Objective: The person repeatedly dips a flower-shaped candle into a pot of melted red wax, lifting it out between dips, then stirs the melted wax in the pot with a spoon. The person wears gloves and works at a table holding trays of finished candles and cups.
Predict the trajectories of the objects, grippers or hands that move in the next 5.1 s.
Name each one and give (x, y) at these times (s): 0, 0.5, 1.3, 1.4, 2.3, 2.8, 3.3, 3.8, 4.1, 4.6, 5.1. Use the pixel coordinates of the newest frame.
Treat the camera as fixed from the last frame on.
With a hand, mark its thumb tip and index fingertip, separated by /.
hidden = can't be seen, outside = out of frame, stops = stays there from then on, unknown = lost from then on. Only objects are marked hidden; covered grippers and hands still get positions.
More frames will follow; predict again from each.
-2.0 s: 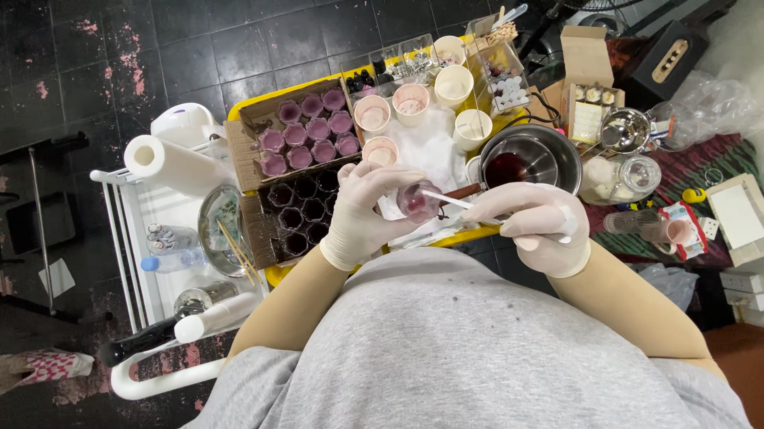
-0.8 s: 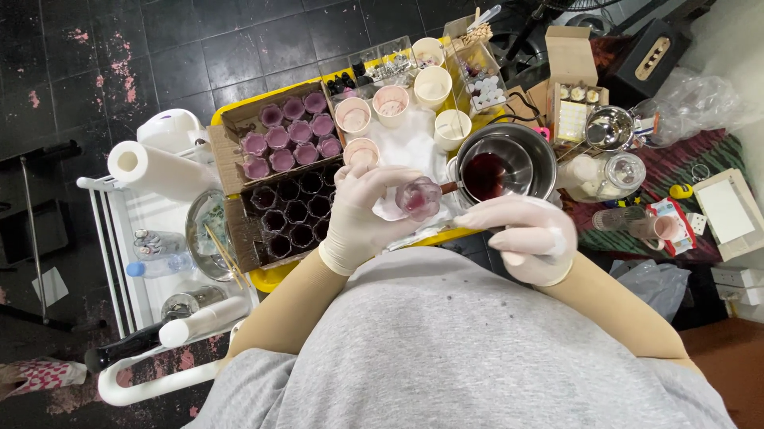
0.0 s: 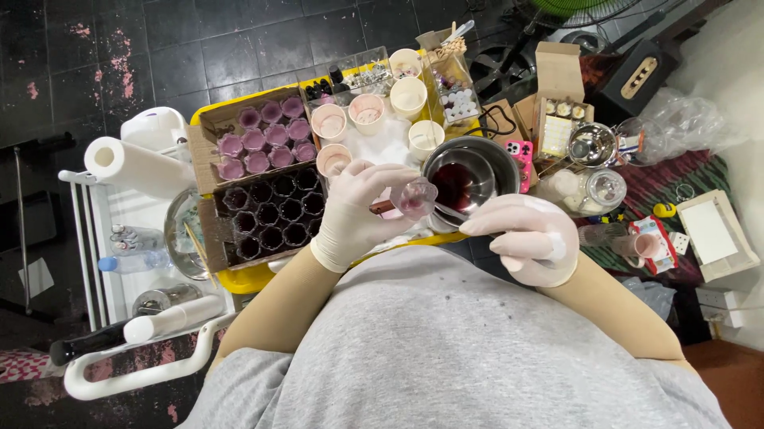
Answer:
purple flower-shaped candle: (414, 198) (463, 178) (449, 167) (444, 165) (414, 169) (418, 168) (414, 168) (422, 170) (434, 169) (460, 185) (465, 172)
long metal spoon: (475, 222) (537, 183) (518, 167) (523, 165) (511, 179) (484, 189) (486, 191) (493, 181) (492, 167) (471, 148) (474, 137)
left hand: (421, 214)/(417, 181) (462, 201)/(471, 163) (447, 185)/(455, 150) (436, 182)/(447, 149) (418, 188)/(420, 152) (422, 186)/(428, 151) (416, 187)/(422, 147) (425, 190)/(429, 151) (438, 191)/(445, 152) (457, 210)/(472, 176) (461, 193)/(475, 160)
right hand: (493, 259)/(497, 244) (563, 177)/(547, 182) (573, 148)/(552, 157) (587, 149)/(562, 157) (551, 172)/(536, 177) (489, 196)/(484, 201) (496, 200)/(489, 202) (507, 187)/(510, 177) (493, 173)/(500, 171) (464, 153)/(470, 139) (491, 148)/(490, 126)

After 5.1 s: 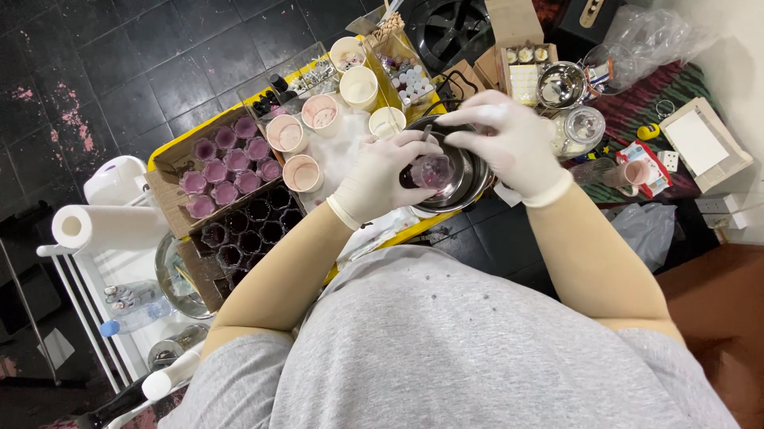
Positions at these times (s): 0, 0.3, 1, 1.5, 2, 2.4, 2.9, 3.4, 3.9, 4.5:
purple flower-shaped candle: (431, 172) (429, 167) (430, 164) (430, 164) (432, 166) (432, 172) (430, 171) (414, 174) (398, 164) (419, 167)
long metal spoon: (430, 137) (425, 141) (425, 141) (425, 141) (425, 141) (425, 141) (437, 143) (450, 145) (474, 145) (477, 170)
left hand: (432, 193)/(439, 158) (431, 190)/(435, 152) (432, 189)/(435, 150) (434, 190)/(436, 152) (433, 190)/(435, 150) (434, 194)/(436, 156) (433, 196)/(431, 156) (422, 196)/(419, 158) (402, 184)/(399, 149) (421, 182)/(426, 150)
right hand: (450, 144)/(444, 122) (491, 190)/(515, 183) (477, 204)/(480, 209) (467, 211)/(478, 214) (474, 211)/(479, 212) (524, 154)/(523, 143) (425, 141)/(411, 129) (453, 134)/(440, 137) (504, 123)/(495, 124) (509, 181)/(502, 171)

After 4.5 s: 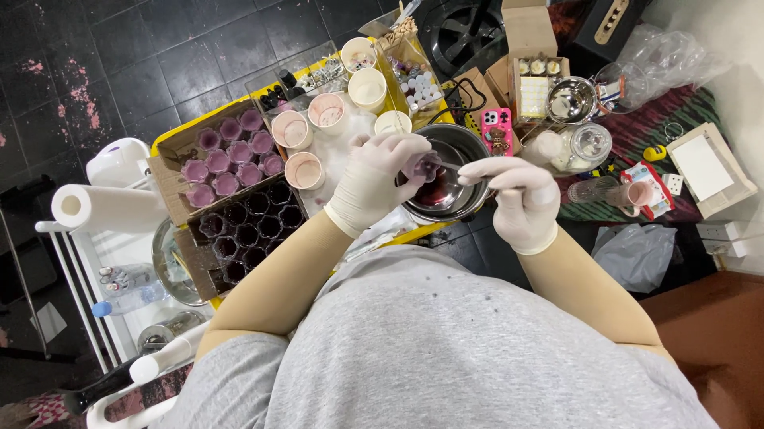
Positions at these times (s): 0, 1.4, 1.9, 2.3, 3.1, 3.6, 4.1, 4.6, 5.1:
purple flower-shaped candle: (419, 167) (434, 158) (434, 161) (435, 159) (435, 156) (434, 156) (436, 157) (435, 159) (429, 161)
long metal spoon: (475, 174) (472, 198) (481, 208) (479, 203) (485, 186) (479, 191) (484, 195) (486, 207) (473, 197)
left hand: (420, 182)/(427, 150) (425, 158)/(442, 151) (428, 160)/(443, 152) (425, 157)/(442, 150) (431, 160)/(442, 144) (431, 159)/(440, 143) (432, 162)/(445, 151) (427, 164)/(442, 153) (426, 161)/(434, 153)
right hand: (506, 187)/(500, 177) (484, 222)/(487, 223) (495, 230)/(500, 233) (492, 226)/(498, 228) (525, 216)/(522, 197) (505, 223)/(506, 208) (505, 230)/(503, 216) (513, 248)/(514, 232) (486, 225)/(492, 220)

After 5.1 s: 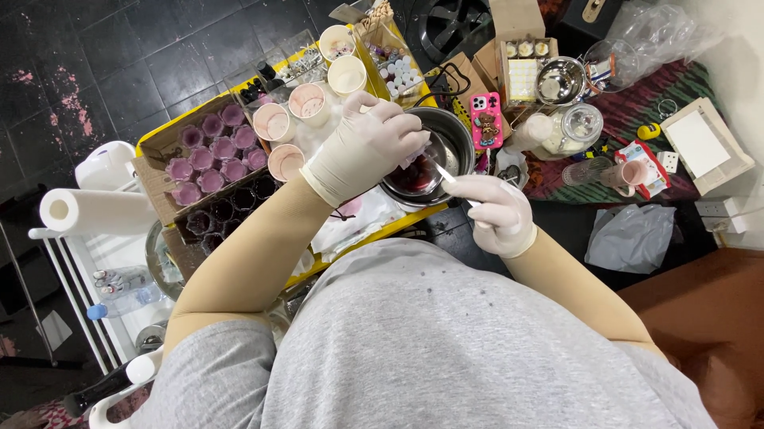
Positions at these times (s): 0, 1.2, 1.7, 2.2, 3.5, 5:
long metal spoon: (456, 184) (459, 199) (461, 195) (481, 165) (459, 195) (458, 191)
right hand: (471, 212)/(476, 207) (473, 224)/(480, 223) (477, 225)/(482, 219) (531, 200)/(525, 182) (475, 215)/(472, 222) (473, 203)/(466, 204)

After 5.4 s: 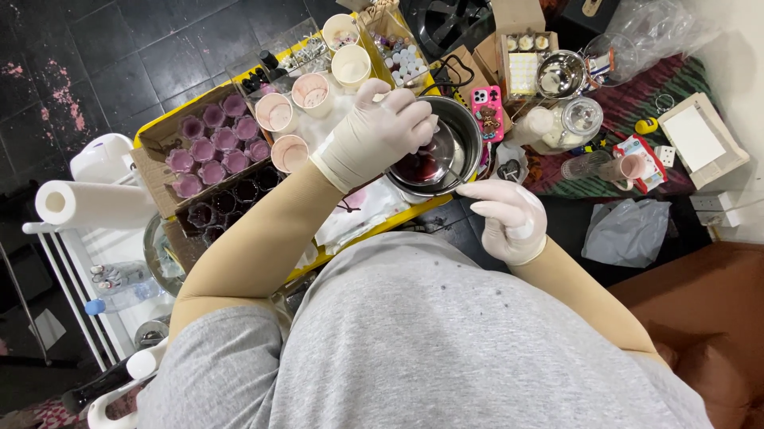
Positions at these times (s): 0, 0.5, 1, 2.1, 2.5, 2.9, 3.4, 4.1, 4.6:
purple flower-shaped candle: (420, 127) (394, 130) (395, 146) (410, 140) stops
long metal spoon: (464, 186) (477, 162) (458, 157) (483, 141) (476, 156) (477, 156) (485, 153) stops
left hand: (416, 136)/(425, 123) (384, 144)/(400, 117) (392, 151)/(405, 126) (412, 142)/(413, 126) (407, 141)/(408, 130) (406, 156)/(411, 128) (403, 152)/(409, 131) (411, 155)/(411, 135) (410, 158)/(408, 141)
right hand: (481, 204)/(478, 203) (543, 179)/(530, 172) (508, 165)/(493, 161) (524, 155)/(512, 147) (514, 175)/(510, 165) (525, 154)/(521, 152) (533, 155)/(528, 155) (533, 161)/(523, 155) (527, 162)/(520, 158)

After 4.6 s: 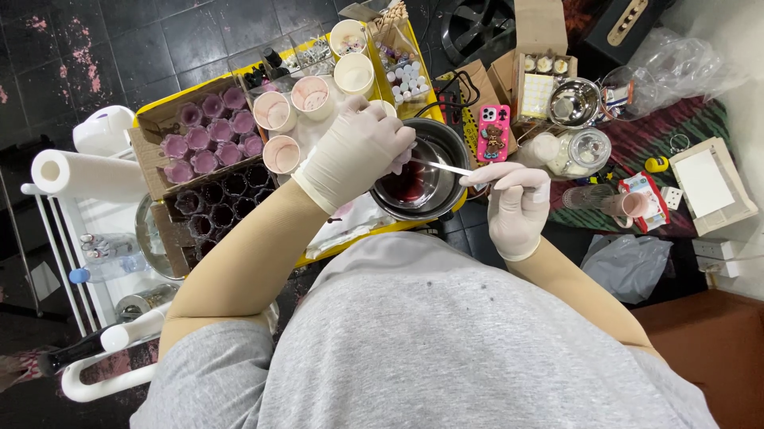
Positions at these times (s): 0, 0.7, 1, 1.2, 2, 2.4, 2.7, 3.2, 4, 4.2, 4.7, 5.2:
long metal spoon: (472, 174) (473, 180) (456, 190) (453, 187) (484, 169) (464, 160) (472, 154) (469, 149) (471, 160) (466, 161) (470, 156) (470, 150)
left hand: (397, 167)/(395, 151) (395, 172)/(394, 153) (395, 169)/(393, 150) (397, 170)/(394, 155) (392, 189)/(400, 141) (397, 185)/(400, 138) (399, 178)/(402, 134) (398, 168)/(410, 138) (398, 174)/(406, 133) (404, 173)/(405, 132) (408, 184)/(405, 134) (412, 186)/(407, 140)
right hand: (509, 188)/(504, 182) (510, 193)/(504, 186) (481, 200)/(477, 199) (476, 198)/(470, 198) (548, 171)/(539, 166) (516, 164)/(497, 159) (535, 150)/(515, 148) (531, 146)/(512, 144) (529, 154)/(521, 151) (523, 155)/(516, 149) (529, 148)/(520, 145) (531, 144)/(518, 136)

